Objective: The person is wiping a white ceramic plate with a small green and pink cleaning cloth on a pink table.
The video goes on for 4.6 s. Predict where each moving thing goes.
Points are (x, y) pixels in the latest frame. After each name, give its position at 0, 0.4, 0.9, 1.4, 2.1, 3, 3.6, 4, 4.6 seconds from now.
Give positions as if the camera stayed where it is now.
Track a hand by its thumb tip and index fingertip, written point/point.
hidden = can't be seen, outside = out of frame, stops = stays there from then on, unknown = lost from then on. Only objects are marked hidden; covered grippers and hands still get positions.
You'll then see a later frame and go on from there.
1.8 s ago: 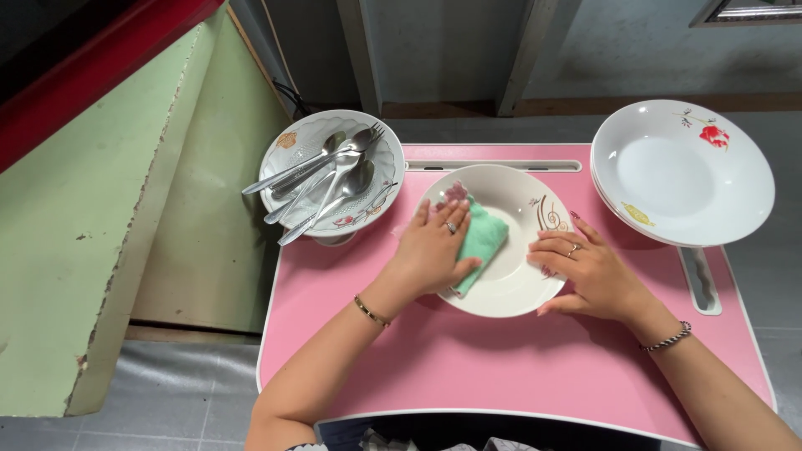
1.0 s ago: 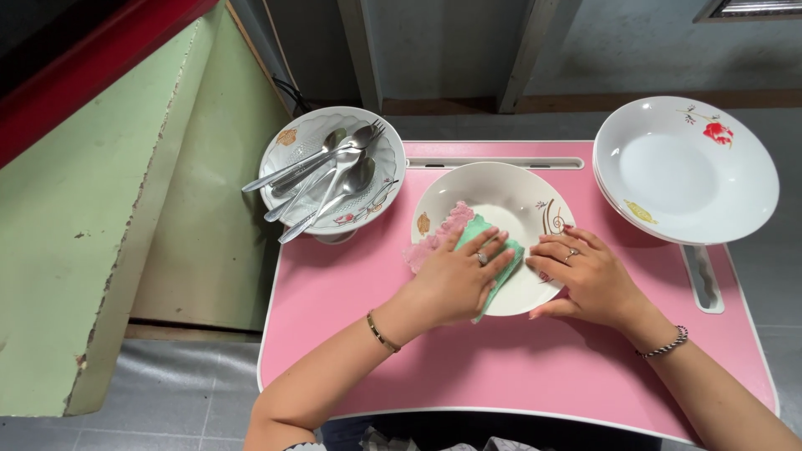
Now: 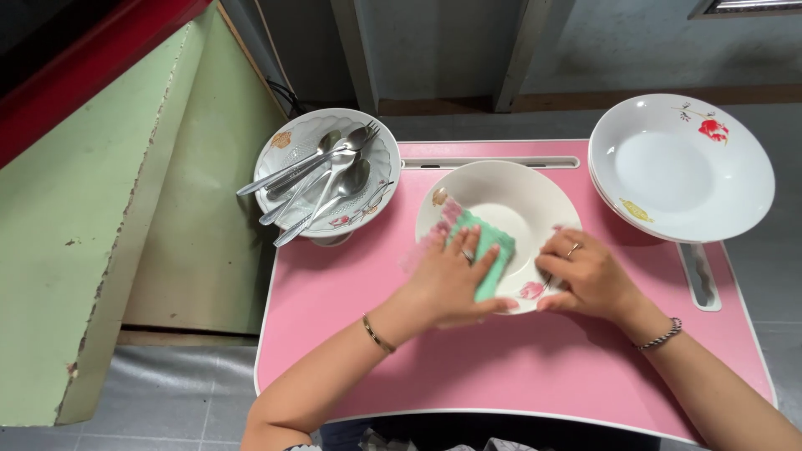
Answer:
white ceramic plate with pink rose and brown swirls: (499, 237) (490, 232) (484, 232) (480, 236) (483, 238) (480, 233) (485, 223) stops
green and pink cleaning cloth: (467, 253) (459, 242) (459, 241) (459, 243) (462, 255) (478, 271) (481, 260) (480, 255) (479, 253)
left hand: (510, 304)/(493, 248) (500, 282)/(467, 225) (499, 279)/(467, 221) (498, 286)/(466, 222) (510, 311)/(480, 246) (515, 305)/(492, 242) (518, 318)/(499, 248) (511, 320)/(494, 240) (507, 313)/(502, 240)
right hand: (534, 316)/(535, 265) (540, 303)/(545, 241) (536, 301)/(532, 235) (545, 293)/(537, 244) (519, 312)/(541, 265) (529, 297)/(545, 257) (538, 283)/(550, 245) (532, 289)/(548, 266) (543, 283)/(547, 250)

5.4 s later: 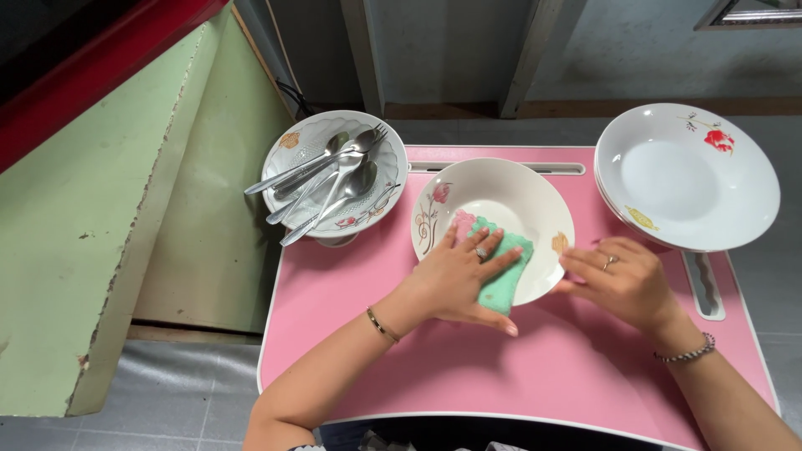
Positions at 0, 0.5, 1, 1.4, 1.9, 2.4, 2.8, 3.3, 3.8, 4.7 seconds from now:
green and pink cleaning cloth: (487, 261) (489, 264) (488, 262) (486, 262) (489, 262) (491, 264) (469, 246) (478, 254) (475, 249) (495, 275)
left hand: (511, 336)/(518, 248) (513, 338)/(510, 252) (508, 327)/(504, 249) (495, 331)/(503, 252) (499, 334)/(508, 253) (503, 336)/(510, 255) (503, 300)/(474, 227) (507, 305)/(478, 234) (506, 291)/(472, 224) (434, 226)/(462, 186)
right hand: (558, 281)/(566, 262) (554, 278)/(566, 262) (549, 284)/(559, 263) (554, 283)/(563, 252) (549, 299)/(567, 246) (547, 299)/(560, 247) (547, 301)/(563, 253) (557, 294)/(562, 243) (552, 300)/(558, 242) (526, 338)/(521, 285)

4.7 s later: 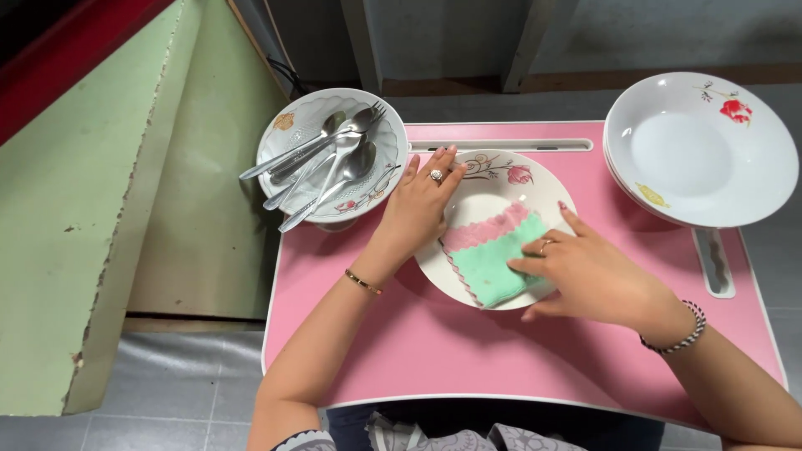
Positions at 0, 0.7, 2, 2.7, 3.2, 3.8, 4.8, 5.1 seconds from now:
white ceramic plate with pink rose and brown swirls: (495, 229) (497, 237) (502, 227) (502, 224) (500, 224) (511, 221) (512, 211) (516, 214)
green and pink cleaning cloth: (497, 257) (489, 245) (504, 269) (544, 232) (543, 224) (527, 244) (552, 224) (528, 252)
left hand: (435, 208)/(463, 166) (446, 188)/(461, 145) (456, 243)/(464, 188) (462, 230)/(464, 197) (458, 227)/(461, 197) (463, 223)/(457, 197) (459, 267)/(454, 212) (471, 277)/(463, 231)
right hand: (529, 320)/(523, 266) (494, 237)/(486, 212) (515, 303)/(491, 265) (539, 288)/(529, 239) (541, 253)/(527, 229) (528, 289)/(511, 246) (547, 273)/(534, 231) (523, 326)/(509, 253)

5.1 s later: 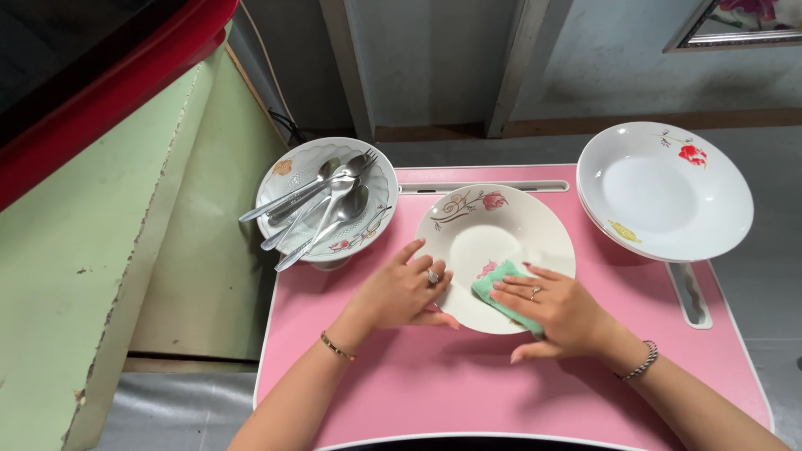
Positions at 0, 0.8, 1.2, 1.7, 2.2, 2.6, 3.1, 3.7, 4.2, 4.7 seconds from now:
white ceramic plate with pink rose and brown swirls: (496, 258) (499, 253) (501, 250) (502, 247) (504, 241) (504, 242) (505, 239) (507, 236) (502, 236) (498, 240)
green and pink cleaning cloth: (509, 294) (530, 268) (522, 280) (530, 267) (535, 259) (524, 273) (533, 264) (531, 265) (513, 271) (517, 274)
left hand: (456, 320)/(447, 275) (444, 303)/(440, 259) (453, 306)/(442, 269) (454, 302)/(447, 266) (452, 290)/(450, 262) (458, 303)/(453, 259) (460, 298)/(459, 268) (464, 290)/(465, 269) (456, 289)/(443, 245) (465, 304)/(453, 257)
right hand: (508, 369)/(491, 296) (534, 321)/(519, 268) (520, 348)/(505, 279) (524, 330)/(514, 264) (528, 323)/(515, 261) (519, 336)/(505, 271) (527, 312)/(518, 262) (524, 305)/(519, 264) (530, 308)/(500, 271) (509, 333)/(504, 268)

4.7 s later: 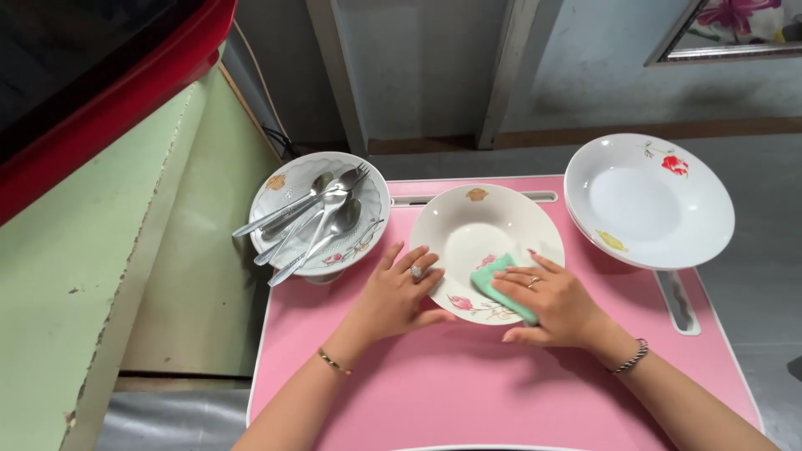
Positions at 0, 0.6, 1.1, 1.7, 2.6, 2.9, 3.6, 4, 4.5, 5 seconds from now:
green and pink cleaning cloth: (506, 287) (515, 280) (514, 277) (522, 276) (517, 271) (507, 282) (517, 272) (512, 281) stops
left hand: (455, 318)/(442, 271) (447, 313)/(447, 266) (453, 309)/(448, 277) (450, 306)/(446, 262) (454, 310)/(452, 282) (456, 310)/(453, 284) (448, 304)/(444, 272) (461, 312)/(455, 285) stops
right hand: (499, 347)/(493, 281) (520, 326)/(509, 262) (514, 304)/(496, 292) (514, 314)/(505, 283) (518, 295)/(508, 279) (503, 316)/(495, 286) (517, 303)/(505, 281) (502, 324)/(496, 290) (493, 339)/(486, 288) (497, 332)/(495, 283)

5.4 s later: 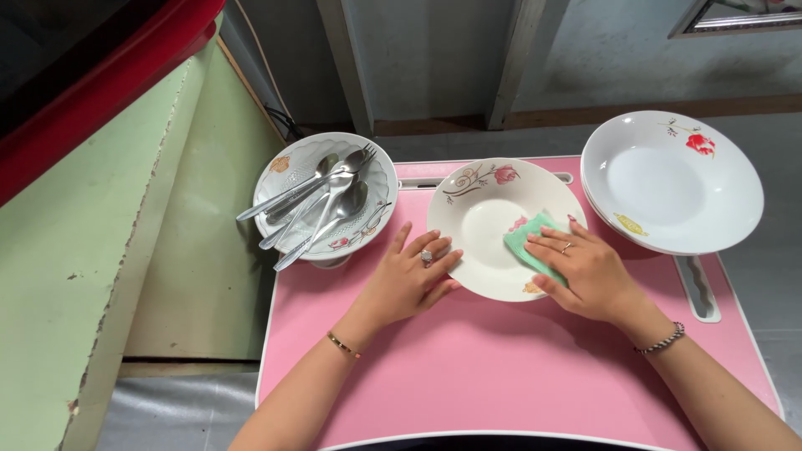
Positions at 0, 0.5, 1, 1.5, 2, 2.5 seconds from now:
green and pink cleaning cloth: (539, 247) (497, 246) (489, 248) (535, 253) (533, 195) (490, 230)
left hand: (459, 284)/(460, 252) (461, 275)/(453, 236) (460, 280)/(443, 220) (477, 299)/(439, 226) (473, 295)/(442, 231) (469, 288)/(445, 237)
right hand: (533, 280)/(528, 245) (496, 267)/(478, 241) (483, 277)/(469, 238) (529, 279)/(515, 239) (525, 223)/(514, 184) (478, 245)/(468, 207)

